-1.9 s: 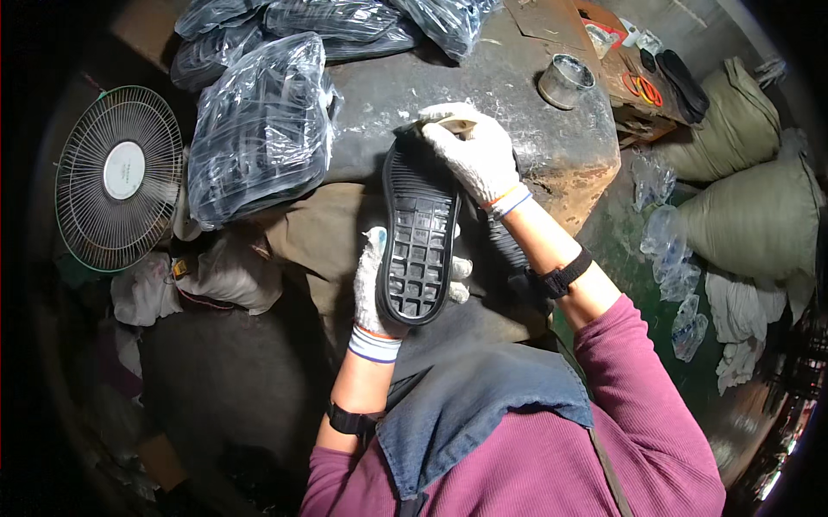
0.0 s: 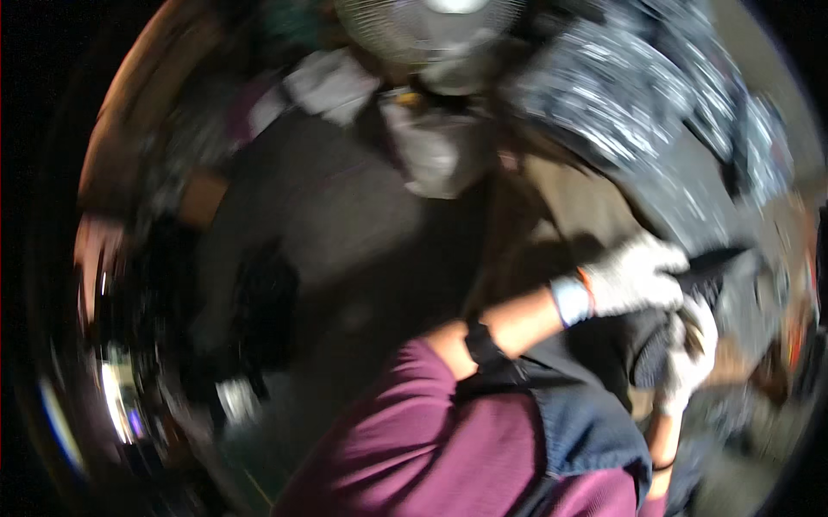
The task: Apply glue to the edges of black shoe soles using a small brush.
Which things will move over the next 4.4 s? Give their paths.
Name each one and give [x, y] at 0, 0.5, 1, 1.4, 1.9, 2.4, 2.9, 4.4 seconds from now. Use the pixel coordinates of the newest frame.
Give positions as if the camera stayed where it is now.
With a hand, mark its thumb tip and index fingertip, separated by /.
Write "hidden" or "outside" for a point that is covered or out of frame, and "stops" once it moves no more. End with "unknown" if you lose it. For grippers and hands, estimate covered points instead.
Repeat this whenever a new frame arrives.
black shoe sole: [699, 269] [393, 238] hidden hidden hidden hidden hidden hidden
black shoe sole: [657, 346] [657, 346] [657, 346] [657, 328] [726, 332] [721, 222] [729, 254] [706, 288]
small glue brush: [693, 333] [698, 253] [717, 261] [762, 310] [796, 305] [771, 276] [783, 255] [757, 304]
left hand: [673, 301]/[678, 276] [364, 248]/[407, 244] [579, 193]/[584, 186] [681, 312]/[674, 311] [707, 279]/[719, 278] [693, 205]/[708, 219] [696, 219]/[724, 253] [683, 260]/[689, 285]
right hand: [674, 320]/[687, 303] [709, 259]/[709, 247] [728, 262]/[729, 254] [766, 343]/[773, 328] [794, 303]/[800, 295] [776, 280]/[776, 274] [784, 269]/[790, 257] [753, 302]/[757, 290]

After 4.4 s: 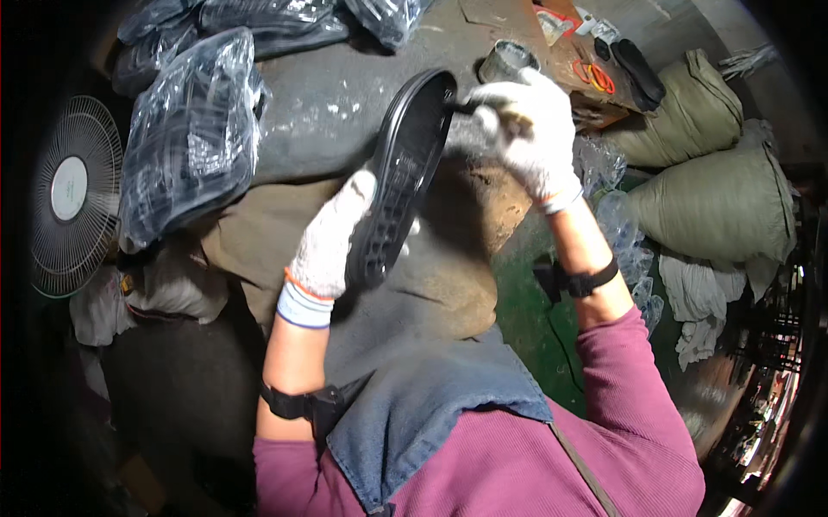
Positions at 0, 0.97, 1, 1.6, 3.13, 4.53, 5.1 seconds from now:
black shoe sole: [404, 174] [382, 173] [363, 181] [411, 148] [345, 125] [357, 197] [336, 204]
small glue brush: [494, 114] [532, 67] [509, 65] [483, 62] [389, 196] [412, 106] [353, 170]
left hand: [355, 182]/[398, 183] [307, 190]/[372, 177] [305, 191]/[371, 179] [348, 153]/[406, 151] [322, 170]/[334, 149] [308, 207]/[374, 189] [299, 215]/[353, 184]
right hand: [488, 116]/[479, 104] [513, 65]/[514, 65] [510, 66]/[510, 65] [508, 59]/[495, 53] [366, 221]/[363, 205] [389, 108]/[391, 98] [356, 182]/[346, 168]

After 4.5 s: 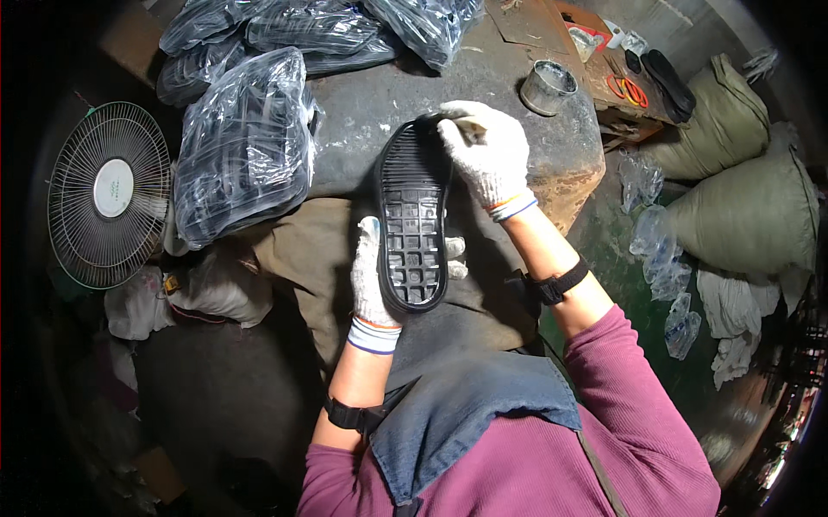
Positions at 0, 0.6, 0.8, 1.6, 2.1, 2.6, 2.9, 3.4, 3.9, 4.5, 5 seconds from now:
black shoe sole: [414, 213] [396, 220] [383, 192] [365, 341] [216, 512] hidden hidden hidden hidden hidden hidden
small glue brush: [461, 127] [409, 186] [427, 266] [509, 162] [468, 138] [553, 80] [581, 81] [557, 77] [547, 82] stops
clear printed plastic bag: [247, 147] [247, 147] [247, 147] [247, 147] [247, 147] [247, 147] [247, 147] [255, 144] [260, 109] [320, 167] [380, 224]
left hand: [363, 221]/[427, 206] [355, 228]/[409, 202] [335, 210]/[399, 186] [399, 286]/[412, 277] [251, 508]/[234, 481] [223, 289]/[214, 281] [161, 250]/[153, 230] [191, 162]/[193, 157] [328, 96]/[334, 82] [301, 161]/[295, 143] [305, 240]/[294, 197]
right hand: [441, 129]/[442, 119] [412, 200]/[402, 186] [417, 279]/[401, 266] [517, 169]/[510, 158] [499, 156]/[485, 132] [557, 91]/[552, 69] [584, 78]/[575, 65] [560, 83]/[550, 64] [444, 139]/[454, 133] [449, 136]/[459, 129] [456, 112]/[460, 103]

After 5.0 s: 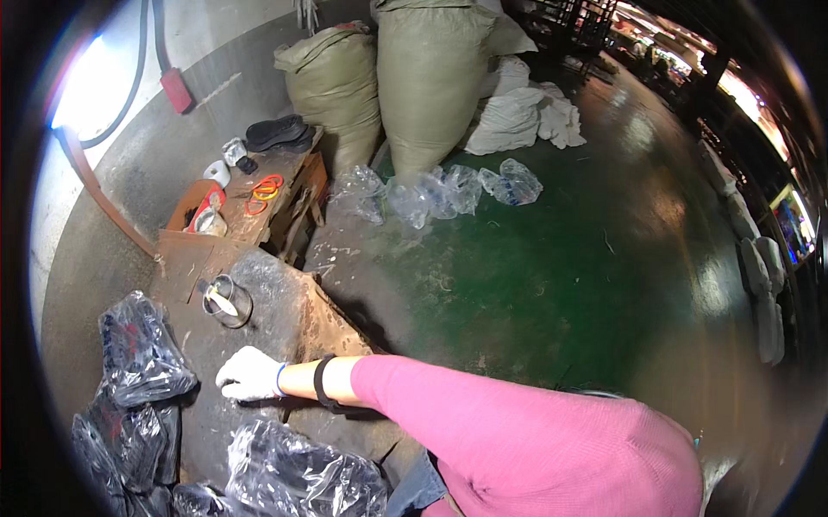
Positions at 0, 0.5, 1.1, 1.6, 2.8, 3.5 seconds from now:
clear printed plastic bag: [304, 476] [330, 486] [353, 465] [354, 457] [314, 374] [312, 401]
left hand: outside [289, 502]/[264, 501] [292, 438]/[265, 425] [326, 439]/[324, 443] [245, 361]/[240, 358] [264, 415]/[264, 418]
right hand: [229, 391]/[224, 381] [250, 448]/[235, 423] [271, 412]/[266, 409] [276, 394]/[270, 394] [244, 363]/[238, 362] [242, 403]/[237, 399]

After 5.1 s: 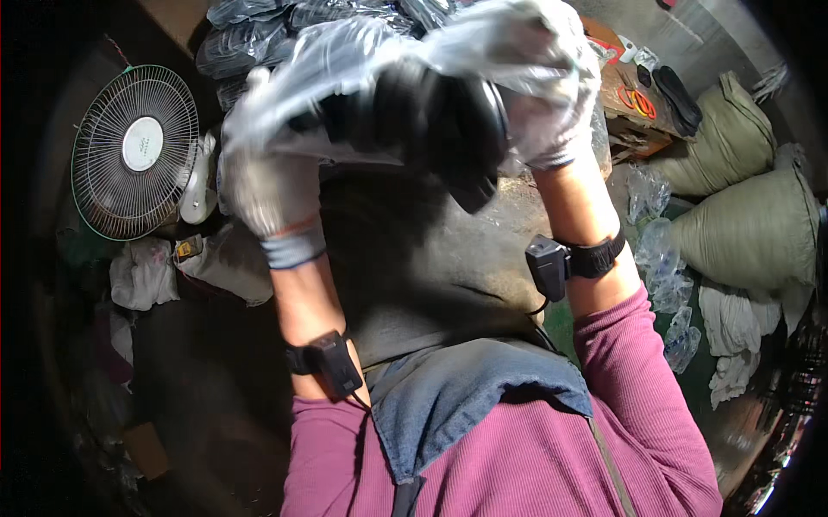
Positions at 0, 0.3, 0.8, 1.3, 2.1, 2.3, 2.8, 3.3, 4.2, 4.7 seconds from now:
clear printed plastic bag: [401, 65] [419, 152] [414, 153] [360, 95] [399, 125] [418, 153] [414, 161] [364, 100] [664, 68] [641, 167]
small stack of black soles: [349, 114] [393, 214] [387, 208] [367, 210] [367, 210] [367, 210] [367, 210] [367, 210] [367, 210] [346, 182]
large stack of black soles: [453, 129] [442, 213] [437, 204] [443, 188] stops
left hand: [301, 110]/[269, 82] [343, 227]/[335, 220] [309, 182]/[330, 175] [259, 26]/[268, 11] [323, 151]/[319, 130] [358, 208]/[337, 188] [331, 173]/[341, 168] [259, 49]/[268, 38] [279, 208]/[264, 187] [337, 214]/[329, 196]
right hand: [466, 75]/[472, 49] [480, 163]/[481, 146] [483, 114]/[477, 104] [417, 9]/[400, 10] [495, 38]/[488, 30] [482, 73]/[469, 70] [443, 91]/[434, 84] [423, 18]/[406, 18] [730, 75]/[726, 58] [620, 158]/[617, 146]

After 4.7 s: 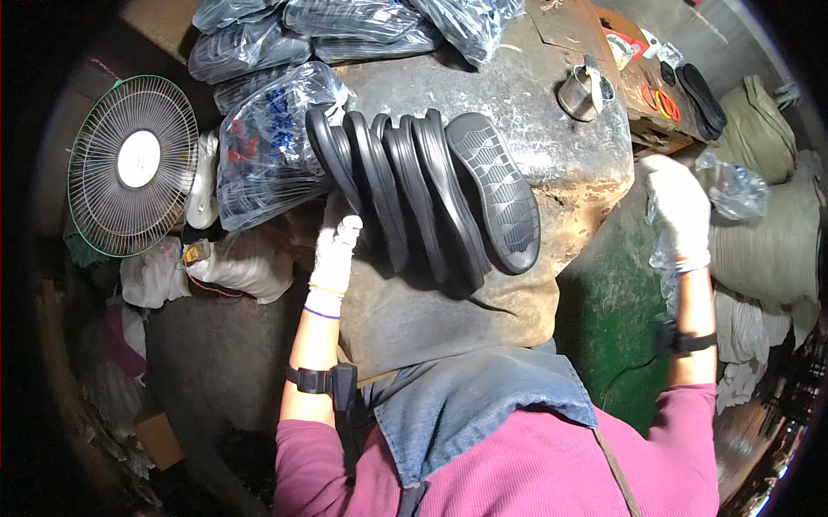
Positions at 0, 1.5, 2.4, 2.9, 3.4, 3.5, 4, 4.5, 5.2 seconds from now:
small stack of black soles: [360, 185] [438, 229] [376, 207] [380, 200] [390, 247] [389, 244] [397, 175] [407, 153] [402, 163]
large stack of black soles: [459, 196] [473, 267] [475, 251] [505, 249] [543, 229] [543, 223] [477, 179] [501, 173] [486, 184]
left hand: [351, 218]/[343, 197] [548, 205]/[538, 168] [392, 251]/[353, 213] [424, 246]/[350, 207] [373, 260]/[345, 207] [361, 258]/[339, 209] [380, 182]/[364, 152] [436, 182]/[455, 150] [501, 181]/[510, 173]
right hand: [653, 177]/[650, 163] [438, 312]/[423, 302] [495, 240]/[483, 236] [528, 251]/[515, 246] [574, 220]/[561, 211] [576, 214]/[563, 202] [487, 166]/[510, 127] [560, 150]/[555, 135] [604, 86]/[602, 85]

